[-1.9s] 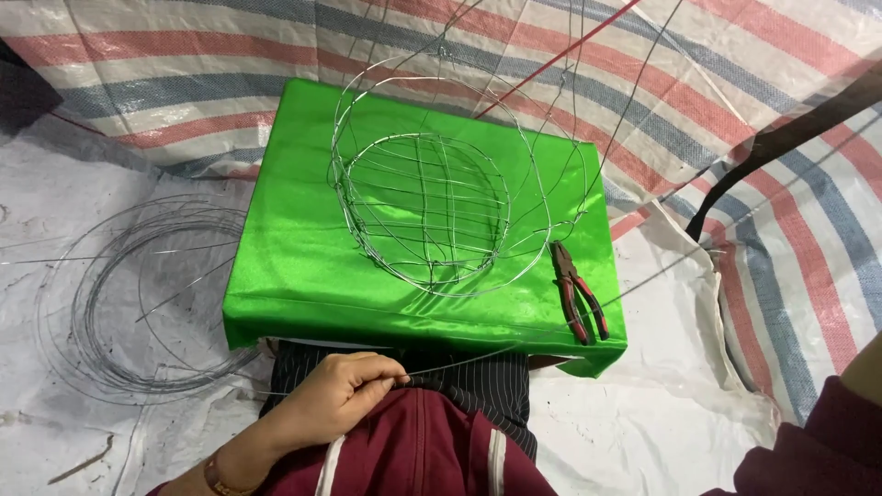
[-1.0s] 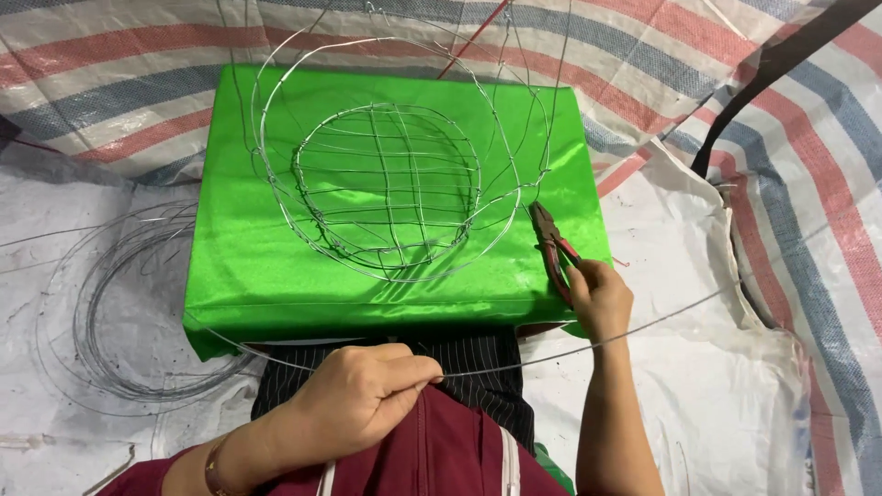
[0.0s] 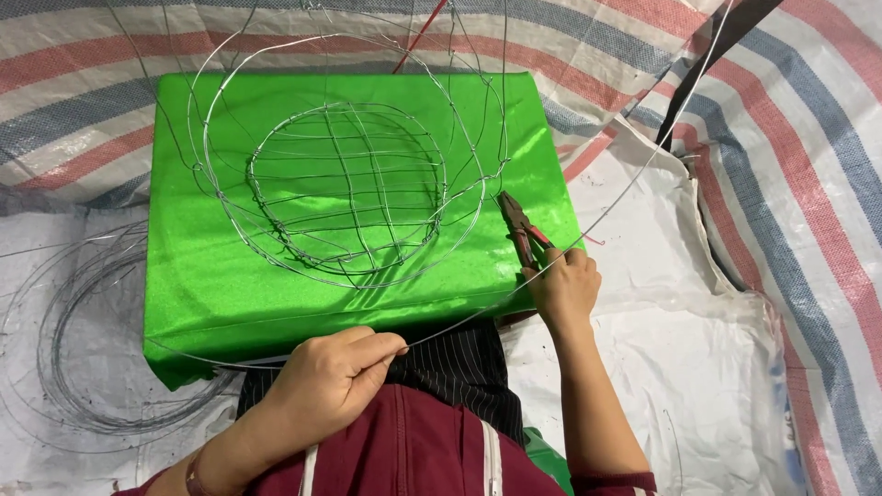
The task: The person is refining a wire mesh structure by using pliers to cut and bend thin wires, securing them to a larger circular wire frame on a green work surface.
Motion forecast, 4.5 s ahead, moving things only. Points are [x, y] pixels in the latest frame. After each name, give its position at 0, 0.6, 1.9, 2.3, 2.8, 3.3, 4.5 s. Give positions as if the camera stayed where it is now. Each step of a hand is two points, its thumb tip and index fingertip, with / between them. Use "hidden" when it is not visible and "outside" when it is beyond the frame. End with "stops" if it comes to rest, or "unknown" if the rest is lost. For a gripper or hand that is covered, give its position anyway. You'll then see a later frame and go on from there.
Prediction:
pliers with red and black handles: [526, 234] [524, 234] [450, 356] [443, 376] [425, 384] [452, 410] [440, 347]
long thin silver wire strand: [427, 339] [423, 332] [422, 310] [411, 326] [377, 406] [375, 373] [441, 304]
left hand: [389, 357]/[404, 352] [386, 349]/[402, 341] [387, 325]/[404, 327] [370, 343]/[378, 349] [328, 409]/[309, 416] [329, 380]/[316, 393] [397, 321]/[426, 309]
right hand: [524, 273]/[548, 257] [534, 271]/[550, 263] [479, 408]/[476, 394] [489, 426]/[493, 407] [530, 422]/[524, 392] [539, 459]/[545, 430] [470, 393]/[471, 393]

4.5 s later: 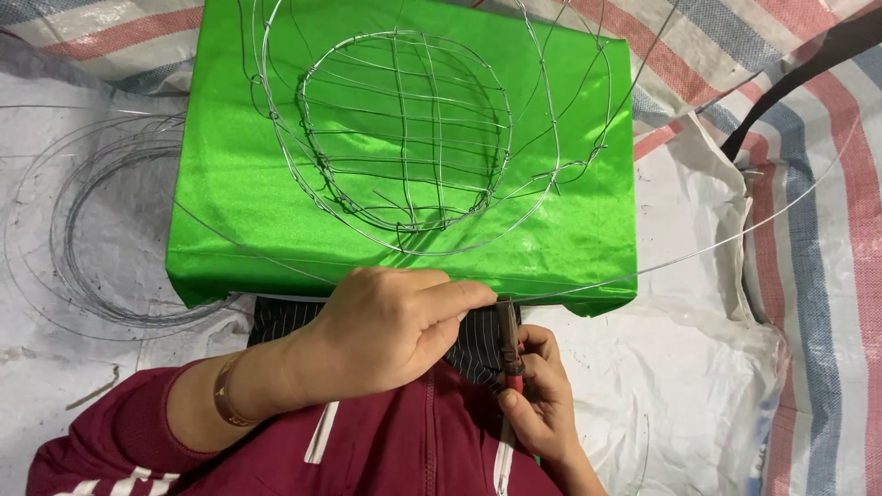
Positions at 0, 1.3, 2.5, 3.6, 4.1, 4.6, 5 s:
pliers with red and black handles: [511, 358] [499, 368] [523, 342] [498, 394] [521, 425] [540, 457] [551, 381]
long thin silver wire strand: [507, 300] [496, 323] [487, 326] [508, 370] [525, 396] [557, 438] [574, 351]
left hand: [453, 306]/[489, 302] [467, 325]/[479, 322] [497, 400]/[476, 324] [478, 394]/[488, 384] [501, 412]/[537, 375] [535, 434]/[524, 404] [542, 376]/[565, 357]
right hand: [507, 392]/[502, 388] [480, 394]/[488, 357] [519, 332]/[541, 331] [473, 395]/[489, 378] [490, 482]/[497, 447] outside/[502, 467] [499, 397]/[515, 393]

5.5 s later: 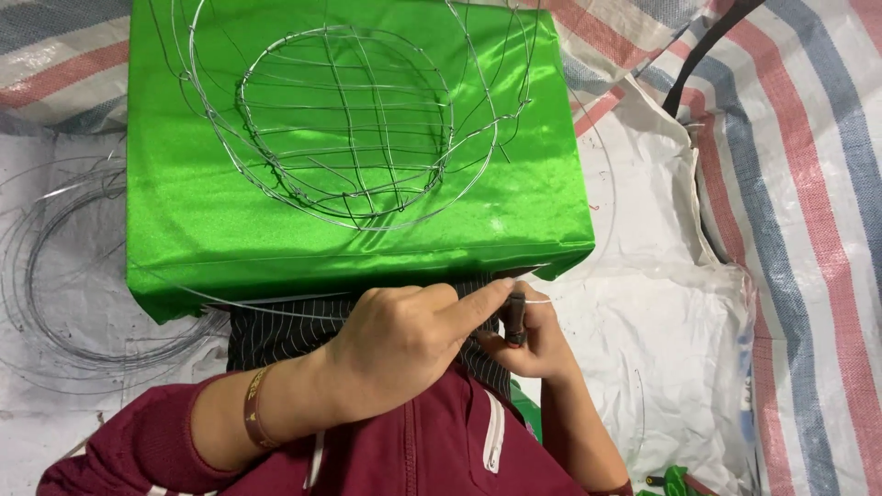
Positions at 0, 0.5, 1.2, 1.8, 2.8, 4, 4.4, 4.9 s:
pliers with red and black handles: [515, 322] [495, 257] [498, 300] [504, 317] [527, 301] [549, 282] [542, 363] [554, 425]
long thin silver wire strand: [524, 299] [484, 225] [499, 265] [511, 284] [494, 308] [487, 299] [482, 394] [482, 470]
left hand: [459, 317]/[506, 290] [462, 248]/[478, 236] [465, 275]/[489, 258] [457, 298]/[492, 279] [423, 324]/[466, 310] [409, 317]/[449, 301] [418, 360]/[374, 346] [455, 420]/[379, 364]
right hand: [488, 333]/[508, 318] [476, 285]/[491, 267] [469, 323]/[510, 320] [479, 334]/[505, 339] [497, 304]/[531, 316] [543, 277]/[544, 238] [548, 357]/[527, 313] [560, 418]/[527, 378]

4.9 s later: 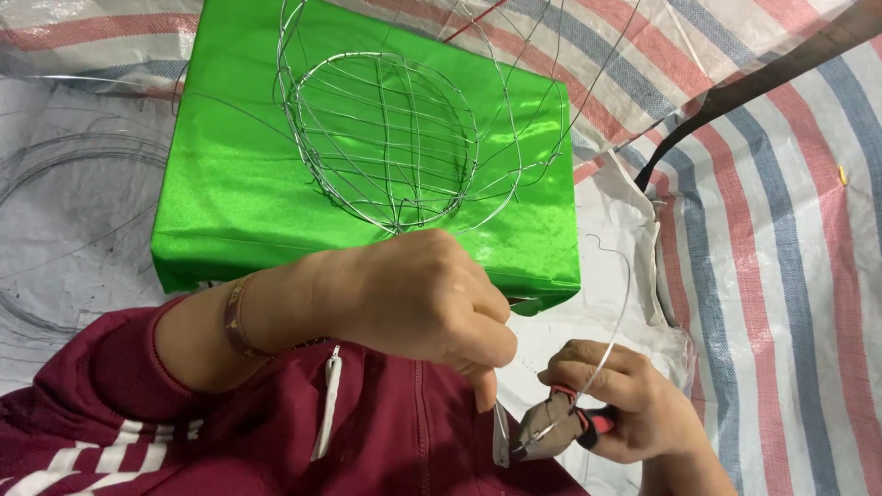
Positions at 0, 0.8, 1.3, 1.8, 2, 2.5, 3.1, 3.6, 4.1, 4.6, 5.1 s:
pliers with red and black handles: [568, 423] [561, 411] [596, 359] [612, 338] [598, 352] [601, 342] [585, 420] [576, 364] [585, 315] [602, 278] [601, 288]
long thin silver wire strand: [515, 449] [520, 386] [570, 311] [548, 287] [551, 320] [544, 288] [562, 373] [557, 319] [573, 252] [569, 235] [587, 221]
left hand: [509, 398]/[452, 342] [526, 330]/[498, 332] [505, 339]/[550, 305] [523, 354]/[517, 324] [479, 325]/[514, 319] [519, 328]/[494, 317] [518, 363]/[513, 359] [539, 288]/[540, 283] [581, 268]/[556, 253] [555, 265]/[543, 256] [550, 224]/[588, 177]
right hand: [574, 417]/[545, 382] [551, 419]/[550, 380] [596, 366]/[621, 338] [646, 357]/[665, 318] [613, 369]/[635, 326] [618, 361]/[629, 320] [557, 466]/[547, 410] [556, 417]/[538, 383] [561, 333]/[559, 301] [623, 289]/[631, 244] [575, 300]/[589, 268]

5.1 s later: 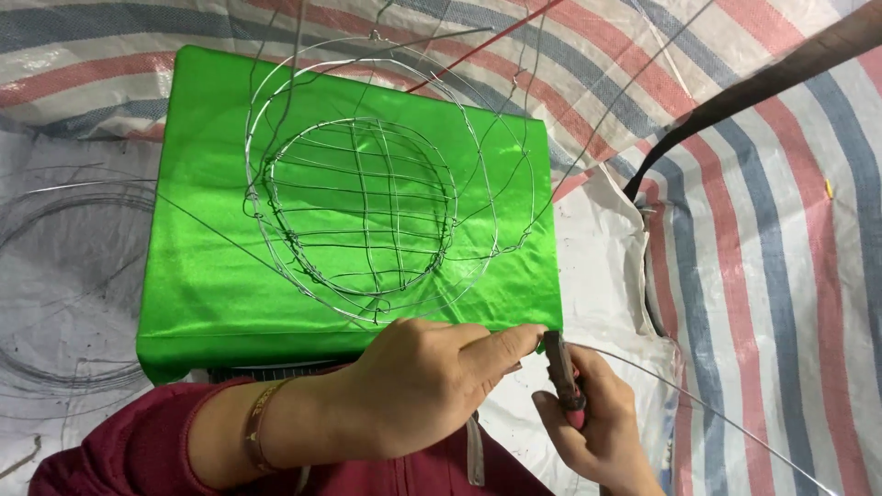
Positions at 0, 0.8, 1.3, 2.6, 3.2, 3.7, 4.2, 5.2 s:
pliers with red and black handles: [566, 386] [553, 407] [540, 408] [536, 391] [539, 385] [551, 396] [534, 405] [588, 357]
long thin silver wire strand: [549, 338] [536, 361] [532, 366] [531, 340] [549, 349] [540, 378] [534, 386] [525, 334]
left hand: [507, 366]/[540, 327] [518, 357]/[517, 370] [522, 362]/[516, 377] [526, 331]/[521, 333] [542, 331]/[537, 337] [531, 373]/[536, 380] [528, 371]/[529, 383] [545, 353]/[518, 358]
right hand: [543, 396]/[556, 366] [526, 416]/[532, 380] [510, 450]/[504, 390] [511, 423]/[530, 410] [513, 384]/[529, 370] [534, 422]/[537, 359] [511, 401]/[527, 390] [616, 355]/[628, 358]

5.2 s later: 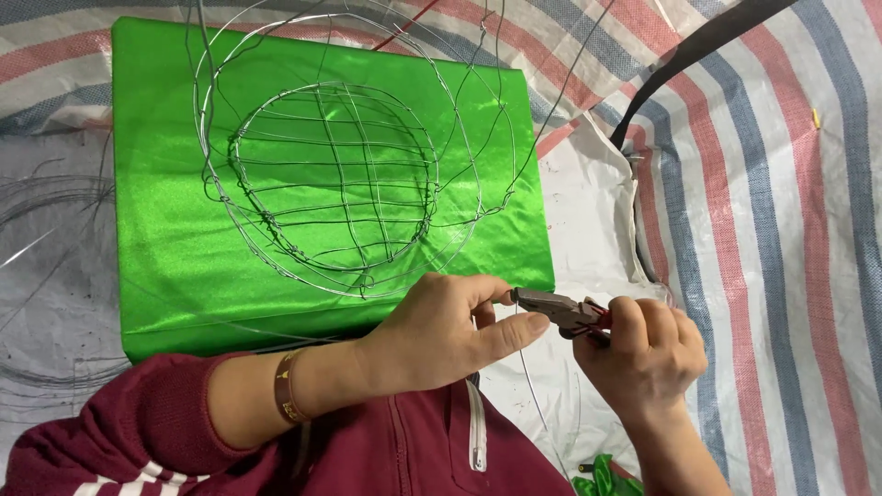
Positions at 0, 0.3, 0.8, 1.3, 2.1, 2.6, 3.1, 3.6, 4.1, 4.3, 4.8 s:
pliers with red and black handles: [579, 317] [583, 304] [592, 312] [564, 345] [541, 395] [532, 401] [522, 386] [523, 348] [562, 338] [577, 340] [570, 340]
long thin silver wire strand: [514, 300] [503, 289] [507, 288] [541, 309] [534, 355] [529, 364] [524, 334] [511, 318] [489, 307] [484, 312] [481, 309]
left hand: [533, 320]/[509, 326] [523, 301]/[478, 329] [526, 304]/[500, 337] [522, 326]/[520, 326] [508, 356]/[542, 331] [506, 359]/[541, 348] [499, 342]/[515, 326] [481, 320]/[467, 337] [497, 351]/[486, 338] [495, 332]/[473, 373] [484, 331]/[468, 374]
right hand: [607, 312]/[618, 314] [611, 291]/[630, 299] [621, 294]/[645, 308] [543, 356]/[565, 354] [527, 457]/[523, 424] [551, 468]/[515, 451] [513, 447]/[497, 423] [505, 351]/[530, 346] [592, 340]/[614, 344] [622, 327]/[641, 339] [605, 340]/[623, 340]

